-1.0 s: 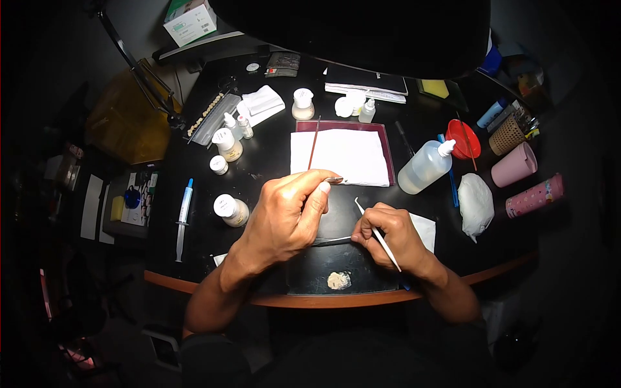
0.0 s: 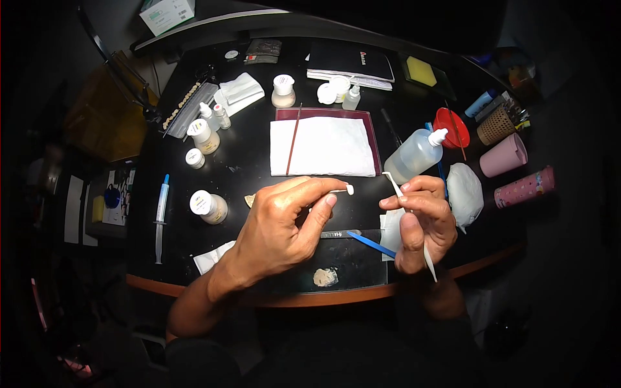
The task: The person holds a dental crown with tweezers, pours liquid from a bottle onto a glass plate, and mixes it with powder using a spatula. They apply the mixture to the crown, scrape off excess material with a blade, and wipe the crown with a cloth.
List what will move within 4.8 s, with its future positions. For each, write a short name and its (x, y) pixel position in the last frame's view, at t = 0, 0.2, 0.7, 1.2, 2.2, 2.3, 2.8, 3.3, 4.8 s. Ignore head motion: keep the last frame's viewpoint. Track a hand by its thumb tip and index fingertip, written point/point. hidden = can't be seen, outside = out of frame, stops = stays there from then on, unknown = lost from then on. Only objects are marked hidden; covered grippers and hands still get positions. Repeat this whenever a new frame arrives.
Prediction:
metal tweezers: (328, 193) (334, 198) (339, 203) (342, 204) (348, 210) stops
small white dental crown: (349, 189) (356, 197) (357, 202) (358, 197) (364, 206) stops
white double-ended spatula: (412, 225) (413, 231) (410, 243) (402, 240) (398, 251) stops
left hand: (329, 198)/(341, 187) (332, 205)/(345, 191) (340, 210)/(353, 194) (347, 207)/(362, 201) (349, 215)/(361, 204) (348, 216)/(359, 206) stops
right hand: (402, 215)/(401, 202) (401, 230)/(406, 207) (393, 233)/(404, 222) (386, 227)/(400, 220) (377, 234)/(391, 233) (376, 234)/(391, 233) (376, 235)/(390, 235) (377, 237)/(390, 236) (372, 235)/(384, 236)

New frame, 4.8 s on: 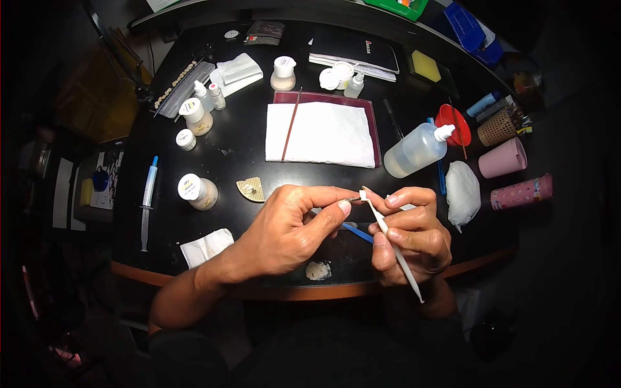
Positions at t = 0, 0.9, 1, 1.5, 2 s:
metal tweezers: (349, 201) (278, 152) (276, 143) (302, 182) (304, 181)
small white dental crown: (363, 195) (291, 106) (288, 102) (300, 123) (294, 136)
white double-ended spatula: (396, 248) (363, 233) (369, 230) (390, 216) (391, 210)
flat metal blade tool: hidden (320, 222) (323, 219) (317, 241) (319, 240)
left hand: (350, 205)/(360, 201) (271, 128)/(307, 125) (265, 125)/(302, 122) (286, 149)/(301, 161) (288, 158)/(299, 169)
right hand: (374, 230)/(388, 232) (338, 224)/(348, 221) (341, 222)/(352, 219) (342, 222)/(366, 210) (343, 217)/(365, 206)

